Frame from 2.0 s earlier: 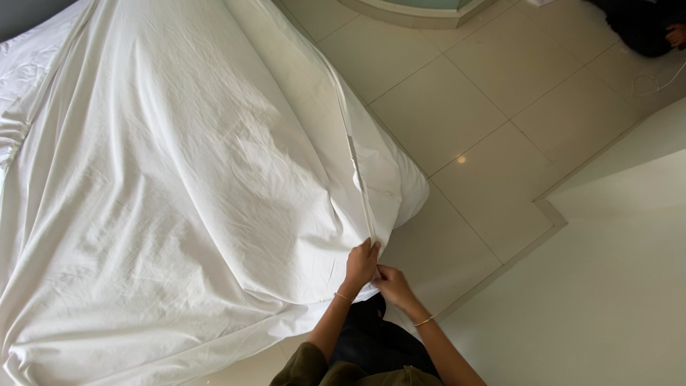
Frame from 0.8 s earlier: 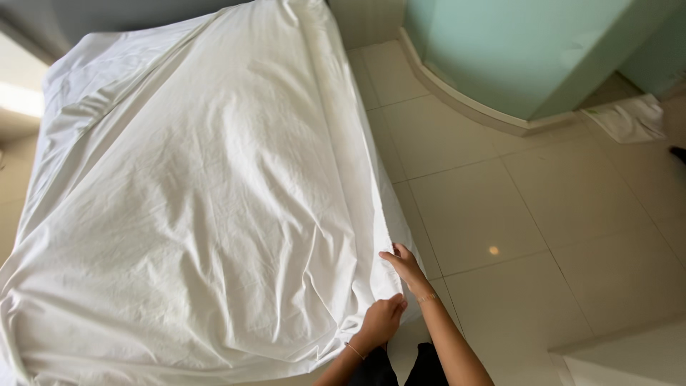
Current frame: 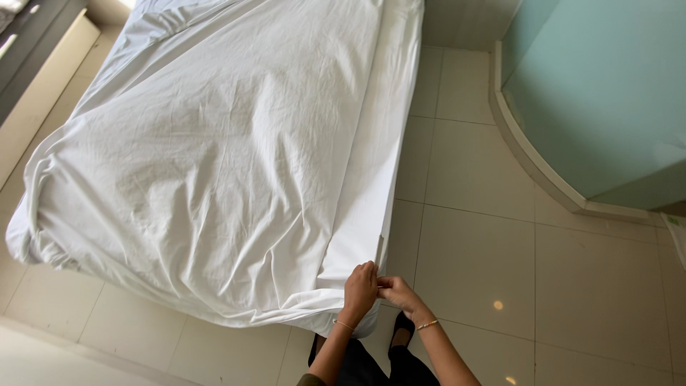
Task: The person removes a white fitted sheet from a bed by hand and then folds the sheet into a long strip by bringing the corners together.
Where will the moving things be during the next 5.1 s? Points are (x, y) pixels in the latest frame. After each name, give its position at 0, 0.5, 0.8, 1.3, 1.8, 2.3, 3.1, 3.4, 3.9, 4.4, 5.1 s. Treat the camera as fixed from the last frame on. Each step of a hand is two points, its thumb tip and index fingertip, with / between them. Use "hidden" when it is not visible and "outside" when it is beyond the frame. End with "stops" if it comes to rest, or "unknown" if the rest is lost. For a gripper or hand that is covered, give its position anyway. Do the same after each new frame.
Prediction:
white fitted sheet: (230, 150) (251, 148) (252, 143) (249, 134) (253, 113) (276, 86) (277, 80) (275, 66) (275, 41) (302, 18) outside
left hand: (373, 268)/(370, 280) (394, 270)/(389, 280) (404, 216)/(388, 222) (410, 223)/(400, 237) (404, 157)/(394, 165) (411, 159)/(402, 170) (406, 122)/(411, 117) (413, 105)/(413, 100) (412, 79)/(416, 77) (431, 47)/(432, 42) outside/(438, 6)
right hand: (370, 289)/(364, 286) (393, 246)/(393, 247) (396, 242)/(385, 245) (398, 187)/(401, 185) (398, 183)/(394, 183) (412, 109)/(411, 112) (417, 95)/(421, 92) (420, 56)/(413, 69) (420, 34)/(418, 44) (430, 28)/(432, 32) (435, 2)/(442, 7)

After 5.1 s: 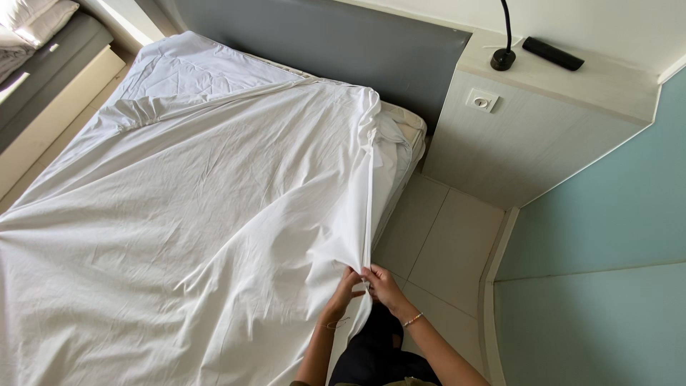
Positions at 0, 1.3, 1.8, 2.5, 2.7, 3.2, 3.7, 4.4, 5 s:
white fitted sheet: (198, 236) (136, 275) (151, 263) (149, 261) (148, 254) (149, 260) (116, 283) (126, 285) (110, 282)
left hand: (366, 276)/(364, 276) (294, 253)/(294, 243) (312, 237)/(311, 247) (250, 270)/(246, 266) (277, 233)/(275, 233) (255, 337)/(256, 333) (229, 325)/(234, 333) (245, 374)/(250, 377) outside
right hand: (363, 268)/(369, 280) (308, 290)/(310, 287) (283, 217)/(286, 218) (281, 195)/(281, 182) (287, 233)/(272, 239) (281, 185)/(272, 183) (220, 300)/(220, 306) (222, 272)/(224, 273) (202, 271)/(212, 272)

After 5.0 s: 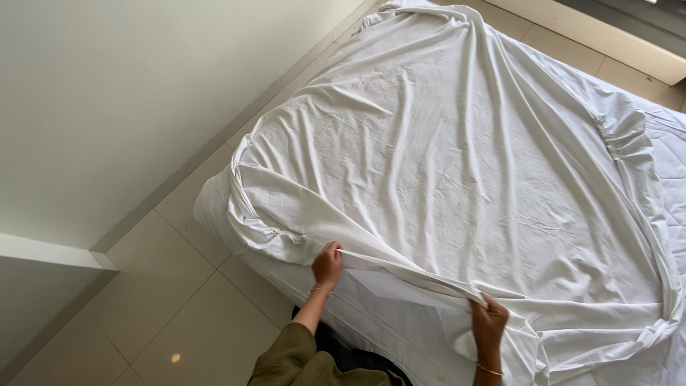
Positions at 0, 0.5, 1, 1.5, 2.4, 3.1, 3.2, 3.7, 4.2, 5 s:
white fitted sheet: (456, 193) (423, 174) (403, 153) (393, 146) (331, 127) (340, 122) (336, 119) (336, 127) (324, 103) (366, 106)
left hand: (338, 253)/(346, 251) (349, 244)/(349, 240) (256, 231)/(250, 229) (272, 216)/(258, 223) (190, 185)/(172, 190) (193, 204)/(186, 203) (187, 191)/(192, 192) (227, 132)/(227, 134) (227, 100)/(229, 101) (271, 72)/(274, 79)
right hand: (464, 291)/(463, 304) (354, 255)/(356, 263) (398, 246)/(390, 242) (271, 221)/(273, 224) (265, 197)/(268, 195) (231, 178)/(233, 177) (224, 168)/(224, 166) (191, 175)/(185, 169) (201, 151)/(211, 143) (246, 130)/(247, 131)

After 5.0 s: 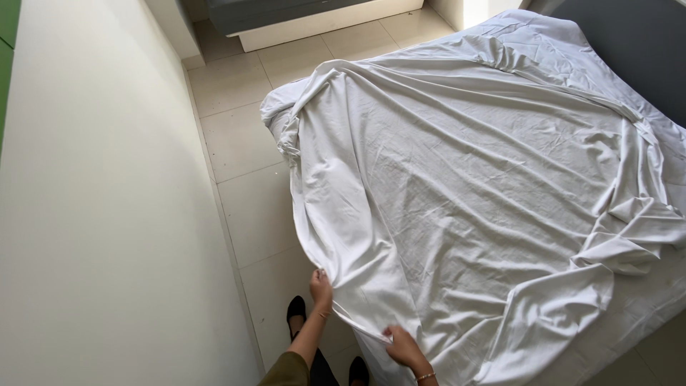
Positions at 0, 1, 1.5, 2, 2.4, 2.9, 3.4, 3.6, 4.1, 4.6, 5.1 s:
white fitted sheet: (477, 198) (432, 162) (441, 141) (423, 107) (450, 127) (470, 158) (477, 182) (482, 187) (507, 202) (495, 229) (495, 237)
left hand: (321, 272)/(326, 273) (305, 185)/(305, 183) (277, 137)/(285, 135) (284, 88)/(283, 86) (331, 132)/(344, 129) (378, 187)/(378, 190) (409, 267)/(409, 264) (418, 271)/(417, 266) (438, 280)/(429, 276) (450, 338)/(445, 333) (432, 346)/(435, 338)
right hand: (392, 345)/(388, 343) (342, 273)/(341, 272) unknown

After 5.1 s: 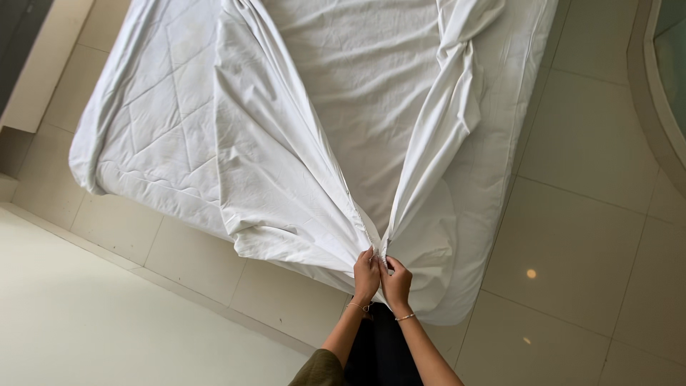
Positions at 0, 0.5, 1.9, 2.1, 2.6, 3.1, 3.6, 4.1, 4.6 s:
white fitted sheet: (348, 123) (338, 126) (340, 109) (332, 108) (299, 122) (295, 110) (299, 107) (297, 107) (291, 99)
left hand: (376, 258)/(375, 248) (362, 266)/(367, 260) (304, 308)/(315, 301) (290, 326)/(299, 320) (252, 328)/(252, 315) (298, 286)/(282, 280) (323, 286)/(328, 287) (324, 283)/(331, 288) (330, 282)/(334, 279)
right hand: (386, 261)/(385, 259) (361, 287)/(360, 271) (326, 286)/(325, 277) (320, 271)/(324, 265) (296, 241)/(290, 234) (313, 280)/(293, 273) (347, 251)/(342, 259) (331, 284)/(339, 269) (322, 296)/(347, 282)

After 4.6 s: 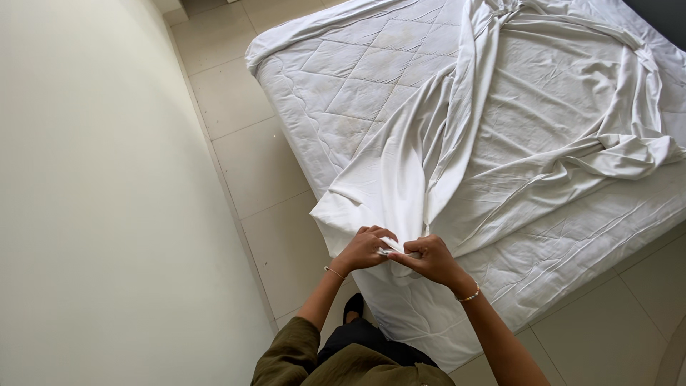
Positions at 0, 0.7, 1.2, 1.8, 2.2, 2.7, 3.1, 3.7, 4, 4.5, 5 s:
white fitted sheet: (493, 129) (486, 122) (493, 126) (490, 128) (486, 132) (470, 148) (476, 144) (487, 153) (496, 156) (488, 159) (491, 149)
left hand: (389, 257)/(390, 259) (413, 248)/(409, 230) (416, 248)/(406, 246) (368, 219)/(374, 213) (323, 199)/(297, 188) (257, 231)/(257, 227) (263, 231)/(263, 230) (252, 195)/(254, 189) (245, 191)/(246, 186) (240, 220)/(245, 216) (296, 221)/(294, 217)
right hand: (393, 257)/(417, 264) (412, 248)/(430, 249) (422, 260)/(420, 243) (426, 263)/(430, 267) (462, 260)/(470, 262) (522, 250)/(526, 254) (533, 210)/(538, 209) (523, 218)/(527, 218) (510, 222)/(511, 223) (493, 242)/(496, 244) (421, 279)/(435, 284)

